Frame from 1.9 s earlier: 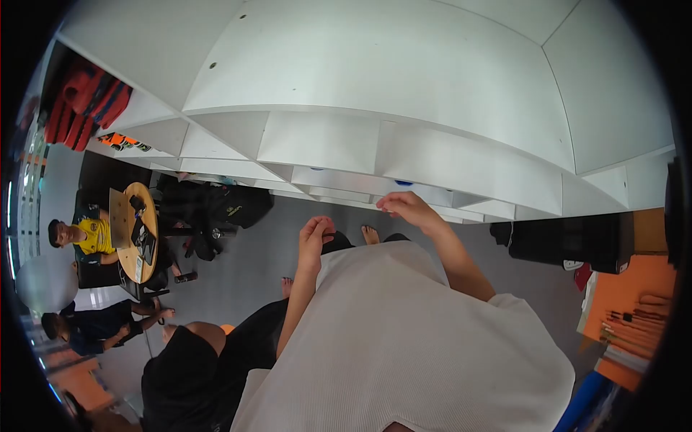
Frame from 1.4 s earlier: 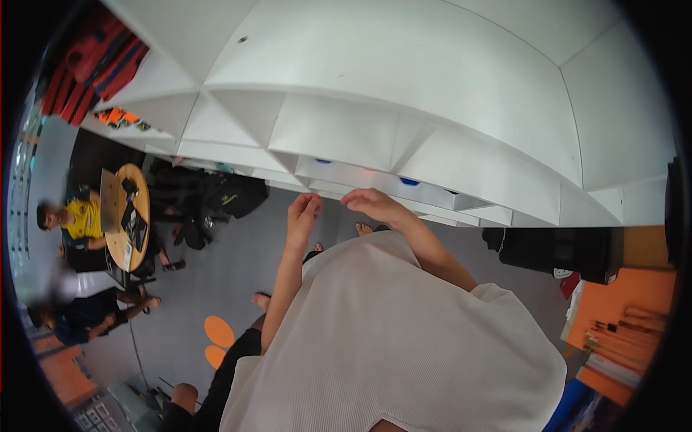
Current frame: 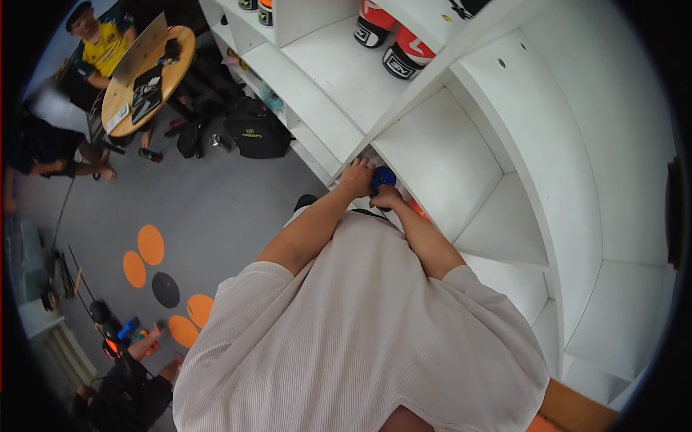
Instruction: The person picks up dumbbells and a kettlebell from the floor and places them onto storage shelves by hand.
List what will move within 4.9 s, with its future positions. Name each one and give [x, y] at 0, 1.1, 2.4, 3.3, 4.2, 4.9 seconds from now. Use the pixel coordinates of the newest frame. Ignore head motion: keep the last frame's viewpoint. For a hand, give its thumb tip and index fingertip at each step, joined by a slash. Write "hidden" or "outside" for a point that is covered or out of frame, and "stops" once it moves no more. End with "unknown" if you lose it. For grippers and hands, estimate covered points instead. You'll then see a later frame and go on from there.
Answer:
blue kettlebell with black handle: [382, 179] [328, 228] [264, 381] [303, 419] outside outside
left hand: [369, 186]/[371, 167] [316, 231]/[324, 220] [257, 381]/[266, 378] [304, 423]/[306, 421] outside outside
right hand: [373, 204]/[378, 196] [314, 234]/[320, 241] [251, 381]/[251, 382] [299, 420]/[299, 416] outside outside

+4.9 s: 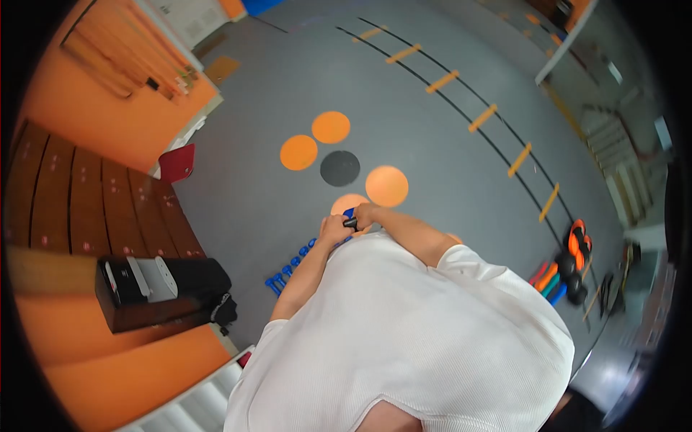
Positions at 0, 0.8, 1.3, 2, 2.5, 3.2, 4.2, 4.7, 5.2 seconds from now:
blue kettlebell with black handle: [350, 219] [364, 244] [370, 281] [372, 350] [347, 351] [306, 317] [298, 301] [304, 305] [299, 302]
left hand: [353, 230]/[350, 223] [375, 253]/[366, 249] [385, 287]/[379, 285] [385, 358]/[378, 354] [361, 357]/[357, 356] [306, 328]/[304, 326] [298, 312]/[297, 310] [306, 317]/[305, 317] [298, 314]/[296, 313]
right hand: [361, 230]/[359, 225] [382, 245]/[374, 243] [388, 278]/[381, 276] [386, 350]/[381, 345] [357, 352]/[355, 348] [315, 322]/[314, 321] [303, 308]/[304, 306] [310, 314]/[312, 313] [303, 311]/[305, 310]

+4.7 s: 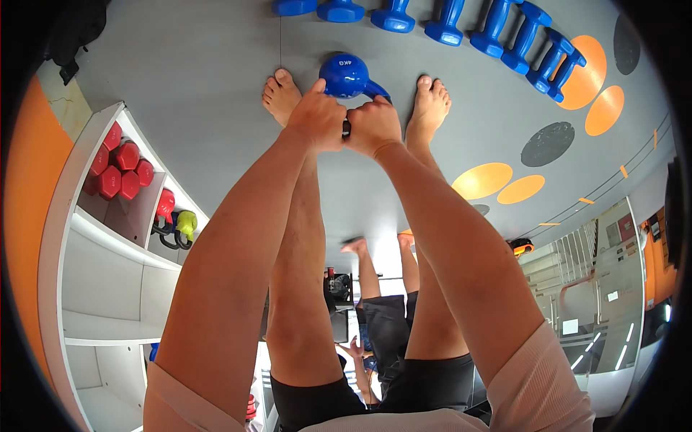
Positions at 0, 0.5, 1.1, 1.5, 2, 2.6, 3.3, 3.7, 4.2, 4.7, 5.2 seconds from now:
blue kettlebell with black handle: [346, 80] [345, 69] [346, 63] [346, 63] [346, 64] [353, 74] [341, 76] stops
left hand: [332, 131]/[329, 129] [320, 116]/[315, 107] [320, 105]/[323, 96] [321, 107]/[323, 97] [323, 106]/[322, 96] [326, 108]/[333, 83] [301, 355]/[298, 346] [376, 405]/[375, 400] [338, 390]/[339, 385] [434, 350]/[437, 347] [361, 375]/[362, 371]
right hand: [352, 132]/[358, 132] [345, 116]/[352, 115] [353, 107]/[357, 107] [354, 108]/[355, 109] [352, 106]/[354, 105] [378, 157]/[388, 125] [484, 402]/[493, 391] [533, 412]/[547, 394] [385, 402]/[387, 390] [329, 399]/[331, 389] [331, 411]/[334, 402]

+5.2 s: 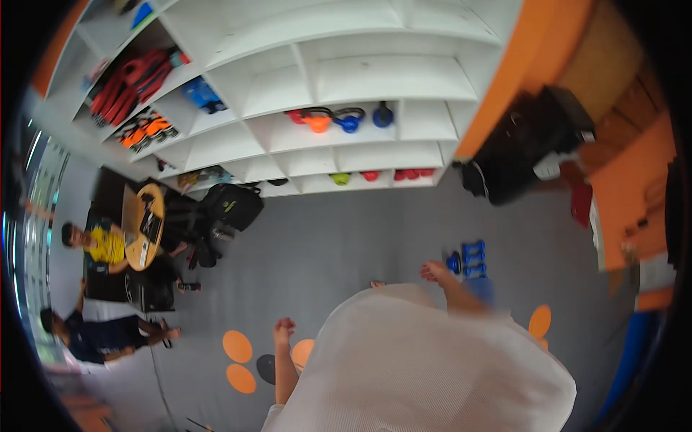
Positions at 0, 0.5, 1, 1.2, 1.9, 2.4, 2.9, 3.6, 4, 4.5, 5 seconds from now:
blue kettlebell with black handle: [454, 262] [454, 262] [454, 262] [454, 262] [454, 262] [454, 262] [454, 262] [454, 262] [454, 263] [472, 254] [484, 230]
left hand: [286, 319]/[289, 319] [301, 286]/[302, 286] [369, 274]/[369, 276] [380, 274]/[379, 275] [463, 246]/[461, 246] [506, 234]/[504, 234] [531, 215]/[528, 216] [461, 254]/[461, 253] [454, 260]/[455, 261] [473, 253]/[474, 252] [496, 232]/[488, 230]
right hand: [425, 262]/[422, 266] [450, 322]/[446, 323] [463, 322]/[459, 321] [467, 315]/[463, 315] [515, 274]/[512, 272] [530, 282]/[527, 280] [543, 250]/[541, 248] [468, 268]/[467, 268] [452, 268]/[452, 268] [474, 257]/[475, 257] [496, 237]/[496, 234]

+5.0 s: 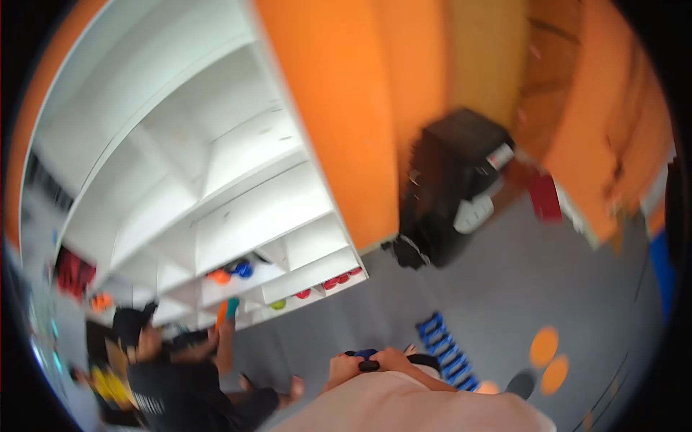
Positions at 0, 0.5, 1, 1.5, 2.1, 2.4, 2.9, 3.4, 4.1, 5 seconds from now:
blue kettlebell with black handle: [367, 359] [283, 369] [262, 368] [238, 316] [226, 313] [211, 324] [202, 323] [200, 286] hidden [195, 290]
left hand: [369, 366]/[360, 366] [274, 383]/[272, 381] [250, 375]/[249, 377] [233, 322]/[232, 323] [216, 317]/[216, 317] [199, 329]/[198, 329] [190, 327]/[190, 326] [193, 292]/[196, 293] [189, 289]/[191, 283] [183, 301]/[180, 295]
right hand: [370, 371]/[374, 364] [276, 381]/[283, 377] [256, 372]/[261, 368] [234, 318]/[237, 314] [222, 313]/[224, 310] [210, 326]/[213, 324] [198, 326]/[201, 323] [198, 293]/[199, 289] [192, 290]/[191, 280] [192, 293]/[190, 282]

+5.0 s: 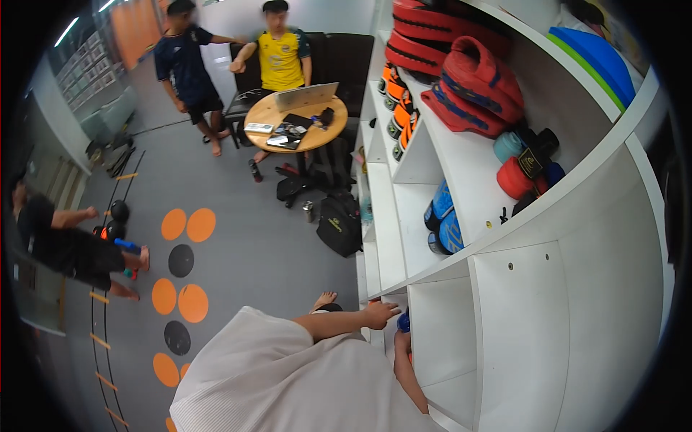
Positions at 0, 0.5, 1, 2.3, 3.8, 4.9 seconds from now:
left hand: [389, 318]/[399, 311] [253, 351]/[253, 354] [243, 390]/[246, 389] [193, 392]/[195, 395] outside [159, 382]/[160, 382]
right hand: [399, 333]/[417, 326] [384, 343]/[387, 338] [351, 383]/[352, 384] [262, 336]/[269, 338] [82, 352]/[85, 348] [193, 324]/[195, 327]

